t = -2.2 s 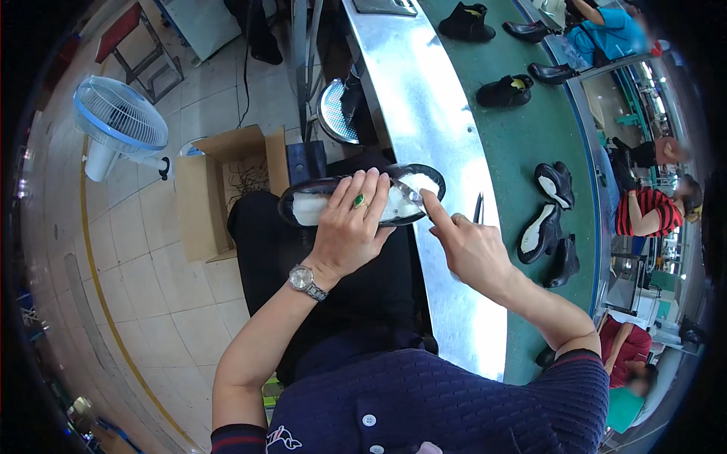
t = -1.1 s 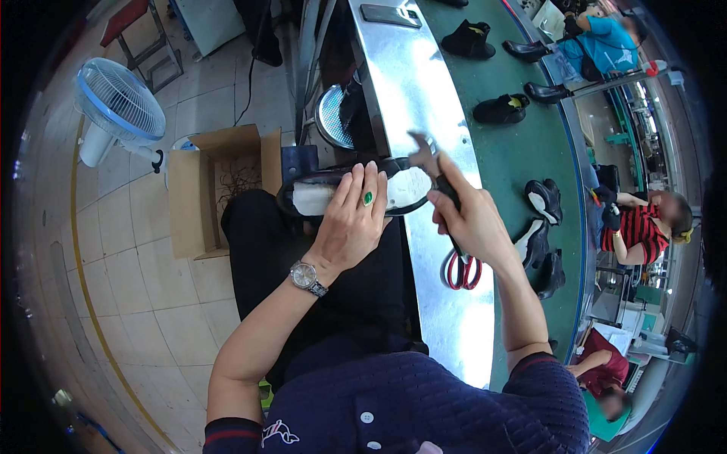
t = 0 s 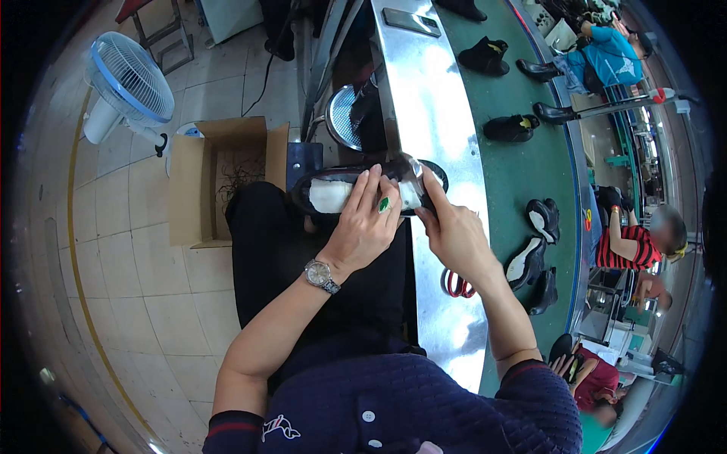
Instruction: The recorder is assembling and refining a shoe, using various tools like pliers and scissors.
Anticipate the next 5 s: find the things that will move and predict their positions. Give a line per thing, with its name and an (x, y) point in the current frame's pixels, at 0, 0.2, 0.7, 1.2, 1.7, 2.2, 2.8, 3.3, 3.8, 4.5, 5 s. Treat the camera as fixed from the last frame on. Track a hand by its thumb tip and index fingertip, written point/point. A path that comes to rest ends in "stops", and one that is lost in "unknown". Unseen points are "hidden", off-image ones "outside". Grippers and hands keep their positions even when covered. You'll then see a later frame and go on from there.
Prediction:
black ankle boot with white insole: (369, 191) (367, 188) (369, 188) (366, 181) (356, 180) (329, 239) (306, 247) (318, 244) (320, 243) (314, 243) (308, 239)
green-handled lasting pliers: (423, 193) (416, 183) (400, 178) (379, 178) (351, 176) (396, 229) (331, 262) (335, 272) (338, 282) (300, 184) (306, 196)
left hand: (397, 214)/(392, 187) (395, 212)/(390, 181) (349, 202)/(357, 172) (355, 210)/(349, 162) (339, 212)/(312, 134) (338, 275)/(287, 205) (273, 254)/(276, 262) (294, 276)/(289, 255) (304, 237)/(302, 205) (306, 232)/(300, 196) (299, 231)/(294, 197)
right hand: (424, 212)/(429, 165) (416, 209)/(426, 160) (402, 210)/(404, 152) (389, 203)/(390, 148) (359, 206)/(361, 153) (390, 247)/(388, 206) (345, 289)/(319, 239) (358, 291)/(311, 254) (354, 303)/(324, 263) (315, 203)/(275, 158) (328, 221)/(285, 181)

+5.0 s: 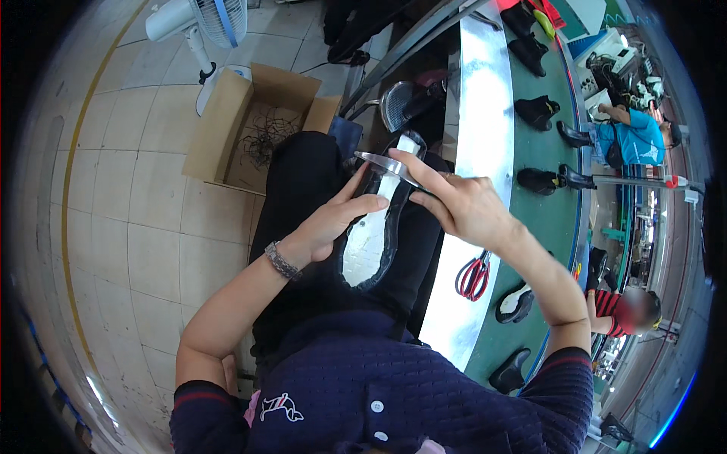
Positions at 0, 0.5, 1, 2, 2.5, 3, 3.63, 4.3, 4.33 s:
black ankle boot with white insole: (379, 213) (379, 212) (377, 207) (376, 198) (376, 200) (374, 201) (373, 189) stops
green-handled lasting pliers: (409, 174) (400, 195) (400, 245) (387, 208) (382, 203) (372, 212) (350, 219) stops
left hand: (385, 202)/(370, 171) (386, 221)/(367, 170) (339, 199)/(364, 183) (369, 215)/(357, 173) (372, 252)/(357, 177) (370, 248)/(355, 173) (365, 256)/(356, 173) (359, 253)/(347, 171) (361, 252)/(348, 171)
right hand: (415, 202)/(398, 153) (416, 224)/(398, 176) (445, 257)/(385, 232) (413, 233)/(377, 182) (396, 234)/(381, 176) (395, 239)/(367, 182) (407, 237)/(340, 191) (391, 234)/(345, 186) (391, 232)/(348, 186)

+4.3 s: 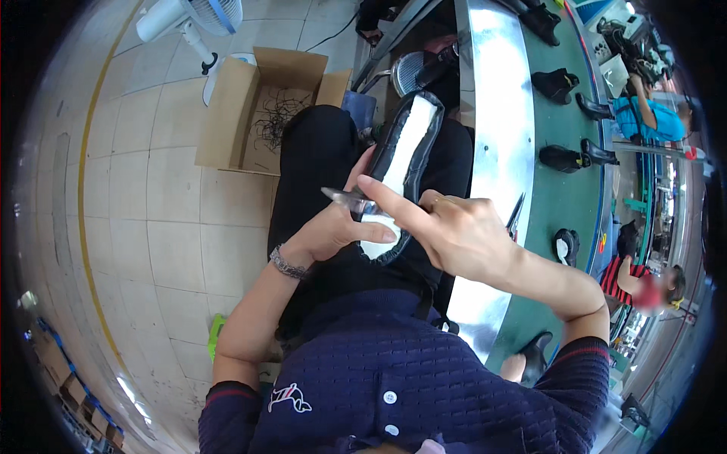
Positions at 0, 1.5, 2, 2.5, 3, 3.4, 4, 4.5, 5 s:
black ankle boot with white insole: (400, 173) (418, 157) (575, 242) (568, 235) stops
black ankle boot with white insole: (562, 159) (562, 159) (562, 159) (562, 159) (579, 172) (483, 177) (398, 155) (365, 171) (408, 169)
green-handled lasting pliers: (373, 209) (530, 189) (530, 189) (530, 189) (530, 189) (530, 189) (530, 189) (517, 153) (510, 119)
left hand: (391, 238)/(373, 156) (428, 237)/(431, 165) (440, 219)/(444, 167) (438, 215)/(447, 185) (426, 205)/(435, 171) (459, 209)/(484, 128) (401, 210)/(389, 131) (367, 159)/(362, 151) (418, 146)/(399, 120)
right hand: (420, 219)/(372, 179) (421, 253)/(431, 202) (565, 255)/(557, 253) (570, 193)/(584, 192) (611, 172)/(604, 180) (566, 141)/(563, 168) (497, 196)/(516, 195) (488, 171)/(504, 162) (479, 176)/(466, 146)

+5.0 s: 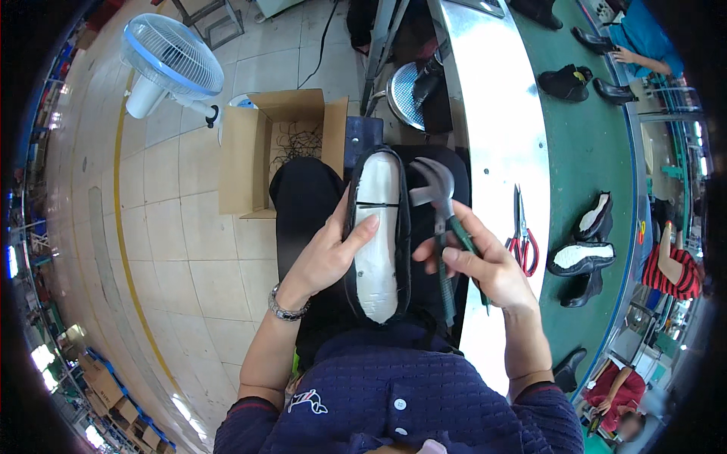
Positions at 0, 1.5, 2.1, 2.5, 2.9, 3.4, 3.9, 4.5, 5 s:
black ankle boot with white insole: (378, 236) (378, 234) (373, 228) (374, 225) (377, 225) (380, 227) (382, 221) (382, 221) (433, 165)
green-handled lasting pliers: (445, 218) (386, 143) (490, 132) (485, 148) (485, 148) (485, 148) (485, 148) (491, 135) (553, 173)
red-handled scissors: (521, 238) (521, 238) (521, 238) (516, 235) (463, 266) (417, 279) (501, 228) (522, 216) (522, 216)
thin black string: (377, 205) (377, 205) (377, 205) (377, 205) (378, 189) (375, 188) (336, 205) hidden hidden
left hand: (377, 220)/(362, 182) (372, 160)/(375, 138) (374, 149)/(378, 132) (357, 198)/(365, 162) (362, 182)/(360, 181) (366, 185)/(364, 184) (287, 168)/(288, 151) (285, 157)/(263, 132) (454, 169)/(458, 138)
right hand: (447, 248)/(436, 205) (426, 188)/(418, 116) (480, 150)/(498, 130) (513, 251)/(526, 243) (478, 311)/(458, 273) (441, 295)/(409, 308) (486, 238)/(499, 237) (474, 148)/(496, 139) (532, 173)/(523, 158)

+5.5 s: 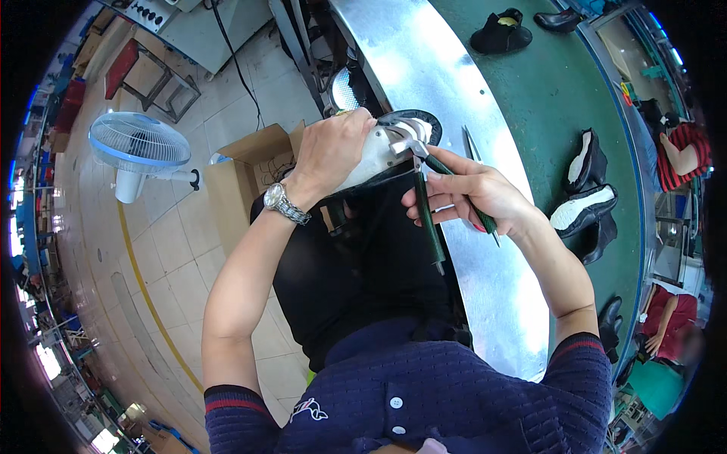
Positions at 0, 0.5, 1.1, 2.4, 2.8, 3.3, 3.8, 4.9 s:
black ankle boot with white insole: (375, 153) (372, 140) (363, 163) (358, 160) (357, 160) (354, 159) (348, 159) (296, 227)
green-handled lasting pliers: (429, 176) (416, 145) (412, 159) (359, 149) (331, 150) (313, 171) (296, 176) (265, 278)
left hand: (372, 123)/(363, 126) (372, 162)/(349, 116) (380, 184)/(367, 135) (376, 173)/(365, 141) (371, 169)/(367, 150) (339, 185)/(328, 146) (333, 198)/(293, 153) (262, 235)/(263, 234)
right hand: (432, 176)/(414, 153) (428, 154)/(406, 115) (431, 177)/(417, 133) (414, 153)/(376, 104) (400, 158)/(358, 105) (387, 175)/(343, 124) (367, 181)/(329, 128) (352, 266)/(329, 215)

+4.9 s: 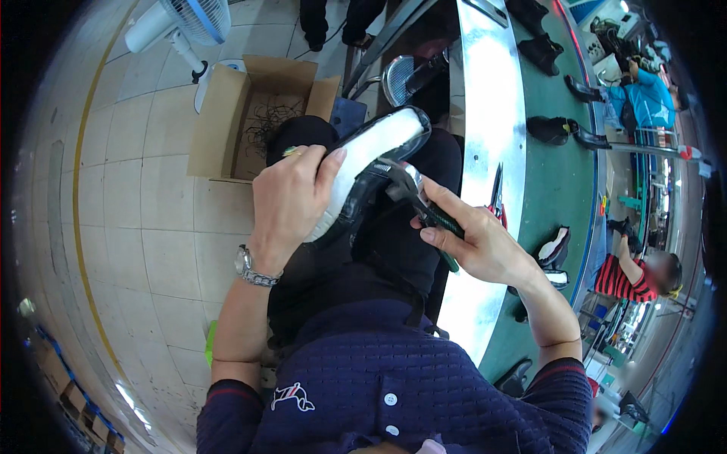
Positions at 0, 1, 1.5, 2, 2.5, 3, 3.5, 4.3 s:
black ankle boot with white insole: (361, 170) (389, 194) (384, 195) (381, 193) (383, 195) (385, 193) (384, 187) (384, 178)
green-handled lasting pliers: (423, 207) (406, 228) (420, 180) (409, 146) (398, 175) (415, 226) (388, 199) (384, 242)
left hand: (340, 158)/(324, 158) (351, 168)/(372, 157) (387, 177)/(371, 146) (392, 179)/(376, 140) (390, 206)/(369, 146) (354, 192)/(369, 167) (378, 213)/(357, 153) (383, 253)/(390, 230)
right hand: (428, 235)/(421, 178) (425, 251)/(395, 206) (446, 211)/(412, 160) (426, 172)/(404, 123) (419, 201)/(402, 143) (453, 227)/(379, 231) (414, 228)/(380, 174) (410, 250)/(346, 235)

